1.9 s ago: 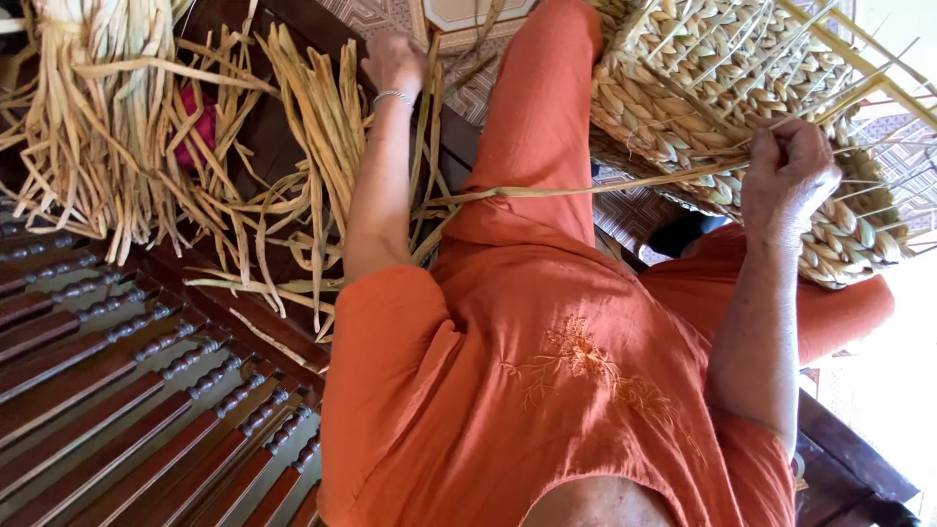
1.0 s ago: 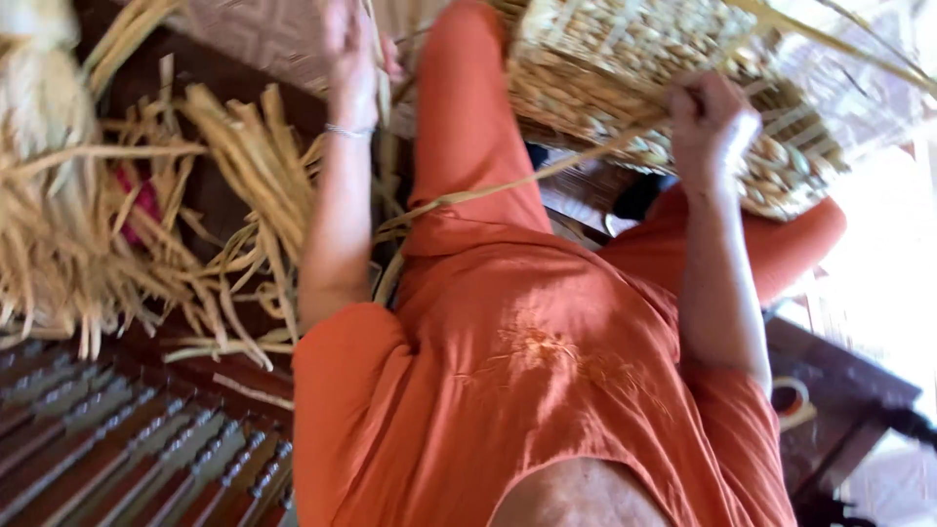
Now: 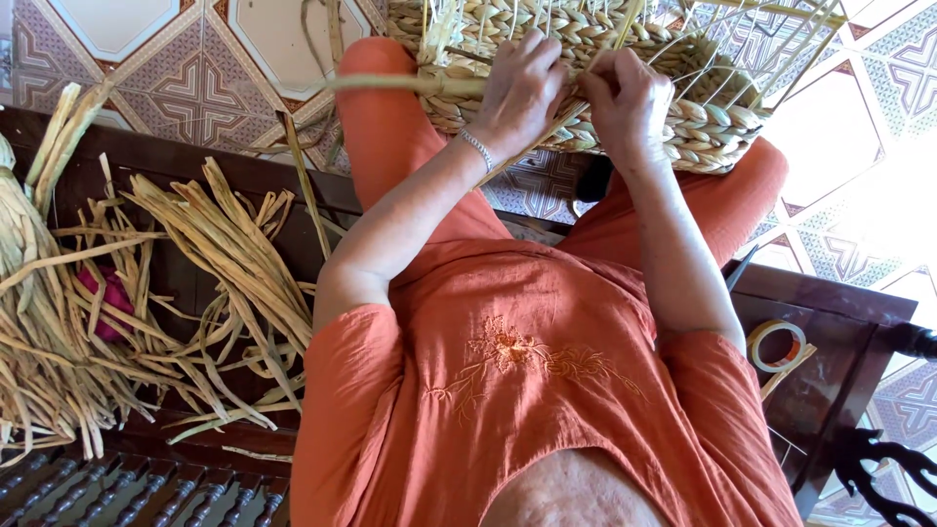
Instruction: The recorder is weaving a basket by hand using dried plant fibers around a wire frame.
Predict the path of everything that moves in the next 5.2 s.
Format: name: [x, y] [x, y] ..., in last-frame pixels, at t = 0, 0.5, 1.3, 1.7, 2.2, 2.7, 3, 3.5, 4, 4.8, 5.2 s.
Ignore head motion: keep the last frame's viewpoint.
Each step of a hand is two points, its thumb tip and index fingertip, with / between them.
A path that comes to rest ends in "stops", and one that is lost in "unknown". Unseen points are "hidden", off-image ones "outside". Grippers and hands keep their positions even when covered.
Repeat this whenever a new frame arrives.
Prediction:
long thin dried fiber strand: [527, 148] [518, 104] [521, 139] [522, 157] [488, 189] [467, 197] [513, 160] [364, 103] [407, 91] [497, 74] [353, 124]
thick dried fiber strand: [410, 83] [369, 142] [458, 91] [451, 95] [496, 90] [420, 103] [394, 94] [325, 128] [363, 115] [448, 173] [462, 169]
left hand: [559, 83]/[556, 82] [478, 102]/[475, 104] [530, 74]/[539, 41] [535, 105]/[529, 104] [449, 73]/[463, 56] [370, 114]/[350, 118] [504, 165]/[481, 132] [479, 71]/[481, 60] [512, 71]/[515, 75] [469, 68]/[485, 49] [462, 102]/[460, 96]
right hand: [588, 70]/[594, 74] [566, 68]/[565, 67] [575, 81]/[576, 76] [566, 75]/[571, 76] [546, 83]/[556, 91] [565, 73]/[569, 88] [556, 54]/[547, 56] [531, 110]/[528, 90] [548, 82]/[557, 85] [529, 76]/[540, 85] [537, 64]/[554, 80]

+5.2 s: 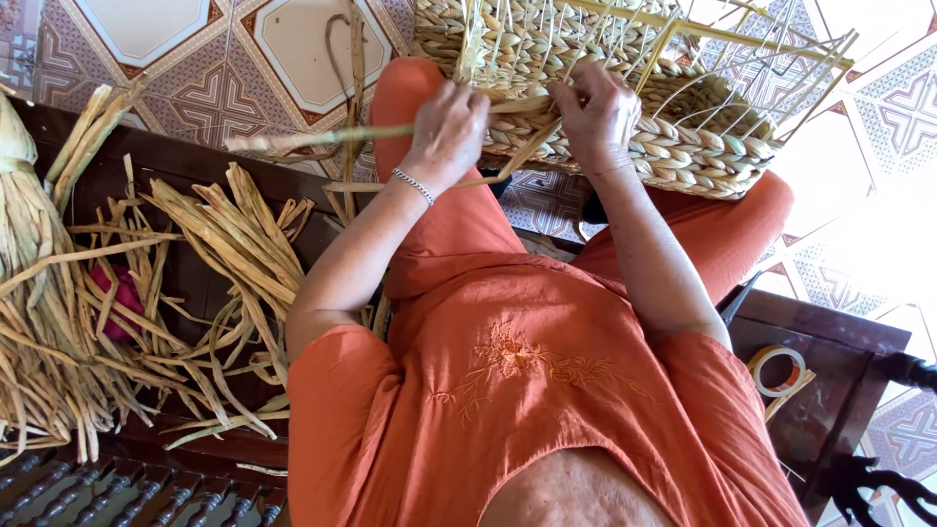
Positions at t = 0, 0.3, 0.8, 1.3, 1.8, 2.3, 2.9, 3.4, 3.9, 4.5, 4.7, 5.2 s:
woven basket with wire frame: [612, 94] [615, 94] [608, 93] [610, 96] [608, 98] [610, 94] [609, 100] [621, 85] [634, 78] stops
long thin dried fiber strand: [373, 133] [410, 100] [411, 103] [408, 119] [500, 137] [492, 124] [467, 76] [517, 24] [507, 58] [495, 95] [469, 94] [401, 110]
thick dried fiber strand: [476, 181] [381, 187] [439, 26] [436, 43] [484, 98] [483, 99] [486, 102] [397, 131] [503, 135] [511, 128] [492, 128] [428, 44]
left hand: [478, 118]/[477, 112] [506, 171]/[499, 142] [518, 91]/[517, 80] [508, 70]/[524, 82] [467, 93]/[467, 78] [472, 124]/[458, 97] [465, 72]/[454, 55] [533, 48]/[531, 48] [524, 89]/[526, 40] [493, 114]/[477, 88] [476, 150]/[464, 122] [498, 82]/[507, 69]
right hand: [553, 86]/[569, 101] [553, 75]/[569, 67] [545, 92]/[545, 89] [550, 83]/[551, 83] [535, 90]/[546, 100] [538, 72]/[567, 46] [532, 99]/[536, 93] [554, 86]/[552, 88] [543, 82]/[547, 82] [541, 65]/[550, 74] [539, 61]/[554, 47] [532, 75]/[530, 76]

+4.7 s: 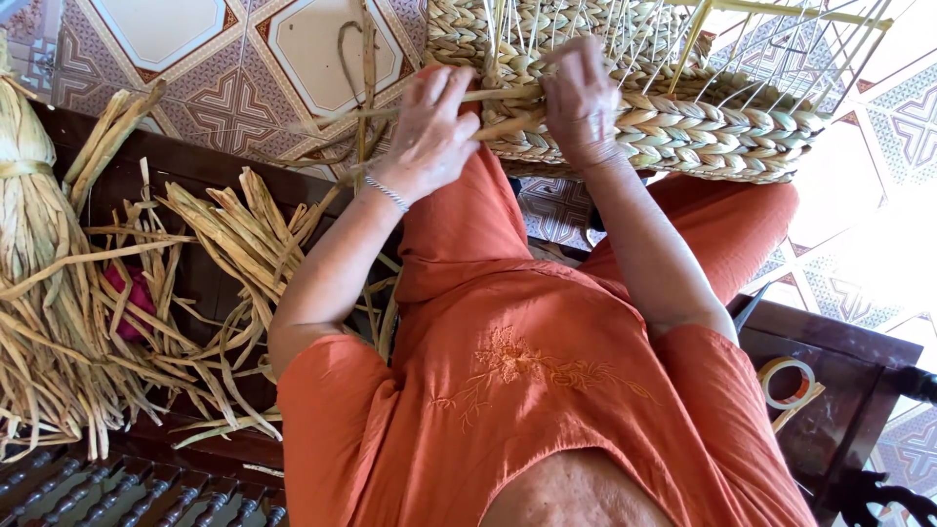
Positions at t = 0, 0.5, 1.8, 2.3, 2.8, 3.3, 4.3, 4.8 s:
woven basket with wire frame: [644, 81] [638, 83] [641, 91] [641, 87] [630, 90] stops
long thin dried fiber strand: [476, 97] [409, 111] [443, 175] [478, 150] [472, 136] [467, 122] stops
thick dried fiber strand: [498, 130] [436, 47] [460, 109] [473, 101] [489, 25] [508, 15] [455, 59] [404, 53]
left hand: [482, 151]/[471, 123] [505, 85]/[514, 72] [435, 120]/[417, 123] [472, 178]/[455, 128] [486, 66]/[485, 53] [492, 50]/[499, 15] [428, 72]/[425, 97] [400, 74]/[419, 84]
right hand: [546, 64]/[561, 51] [538, 78]/[536, 79] [532, 72]/[538, 90] [527, 61]/[531, 56] [507, 73]/[508, 58] [498, 80]/[501, 80] [495, 53]/[502, 64] [497, 66]/[508, 53]

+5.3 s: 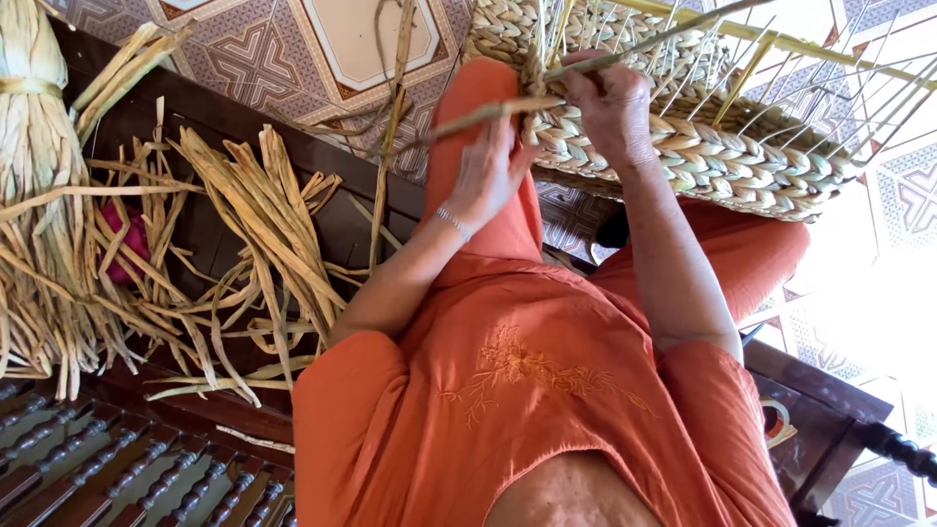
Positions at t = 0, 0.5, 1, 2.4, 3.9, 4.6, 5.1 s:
long thin dried fiber strand: [490, 111] [481, 35] [540, 38] [618, 110] [715, 165] [723, 170] [721, 224]
thick dried fiber strand: [651, 41] [674, 61] [670, 86] [622, 60] hidden hidden hidden
left hand: [538, 145]/[509, 99] [528, 66]/[518, 64] [551, 102]/[555, 64] [556, 86]/[539, 79] [569, 66]/[561, 63] [562, 76]/[560, 76] [495, 51]/[484, 14]
right hand: [568, 66]/[563, 60] [568, 68]/[566, 65] [575, 61]/[570, 49] [752, 179]/[786, 205] [577, 79]/[571, 82] [606, 80]/[642, 97] [629, 107]/[650, 129]

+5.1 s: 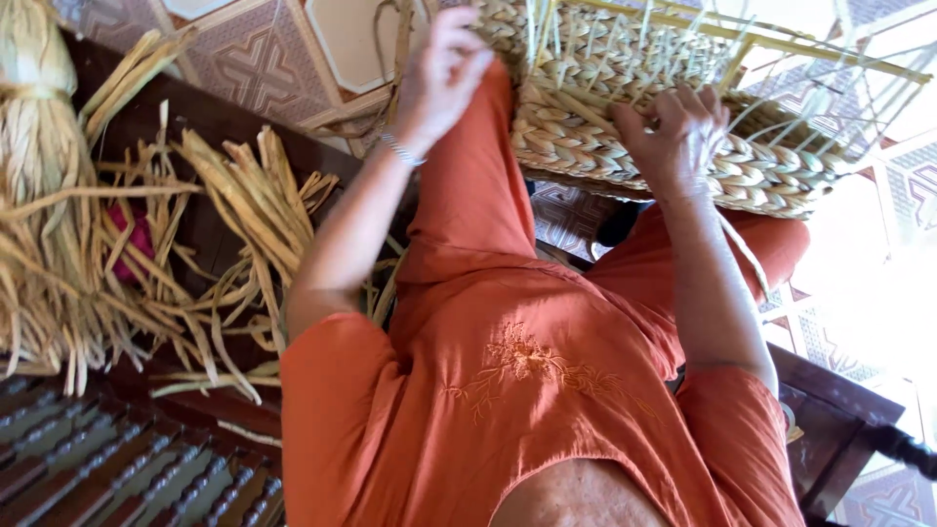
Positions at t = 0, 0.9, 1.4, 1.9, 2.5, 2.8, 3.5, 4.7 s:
woven basket with wire frame: [685, 105] [652, 106] [668, 103] [687, 101] stops
long thin dried fiber strand: [720, 220] [727, 247] [663, 169] [686, 172] [713, 215] [717, 241] [742, 223] hidden
long flat dried fiber strand: [401, 62] [402, 92] [620, 131] [672, 170] [743, 225] [749, 171] [765, 181] [725, 208]
left hand: [487, 51]/[475, 14] [393, 129]/[385, 127] [560, 116]/[558, 91] [569, 77]/[567, 69] [552, 95]/[545, 97] [556, 97]/[558, 95] [580, 70]/[583, 80] [592, 79]/[585, 79]
right hand: [625, 104]/[646, 125] [643, 109]/[653, 102] [820, 97]/[793, 89] unknown

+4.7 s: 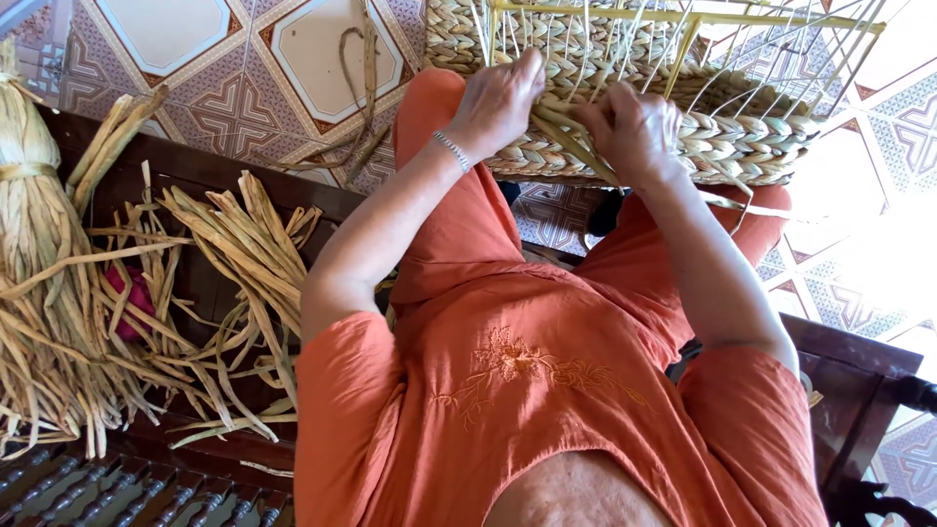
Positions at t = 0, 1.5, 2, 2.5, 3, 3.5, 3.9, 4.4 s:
woven basket with wire frame: [637, 85] [630, 87] [631, 90] [628, 91] [626, 88] [627, 83] [617, 82] [633, 86]
long flat dried fiber strand: [688, 183] [778, 137] [730, 219] [748, 219] [663, 181] [625, 145] [636, 158] [636, 158]
left hand: [541, 78]/[533, 79] [563, 105]/[565, 87] [569, 79]/[565, 46] [560, 67]/[577, 57] [590, 130]/[576, 113] [576, 101]/[586, 77] [573, 60]/[574, 24] [306, 170]/[282, 171]
right hand: [575, 106]/[609, 117] [600, 96]/[621, 95] [593, 107]/[614, 115] [617, 120]/[623, 120] [637, 76]/[651, 88] [601, 86]/[634, 95] [640, 101]/[676, 120] [648, 113]/[684, 129]

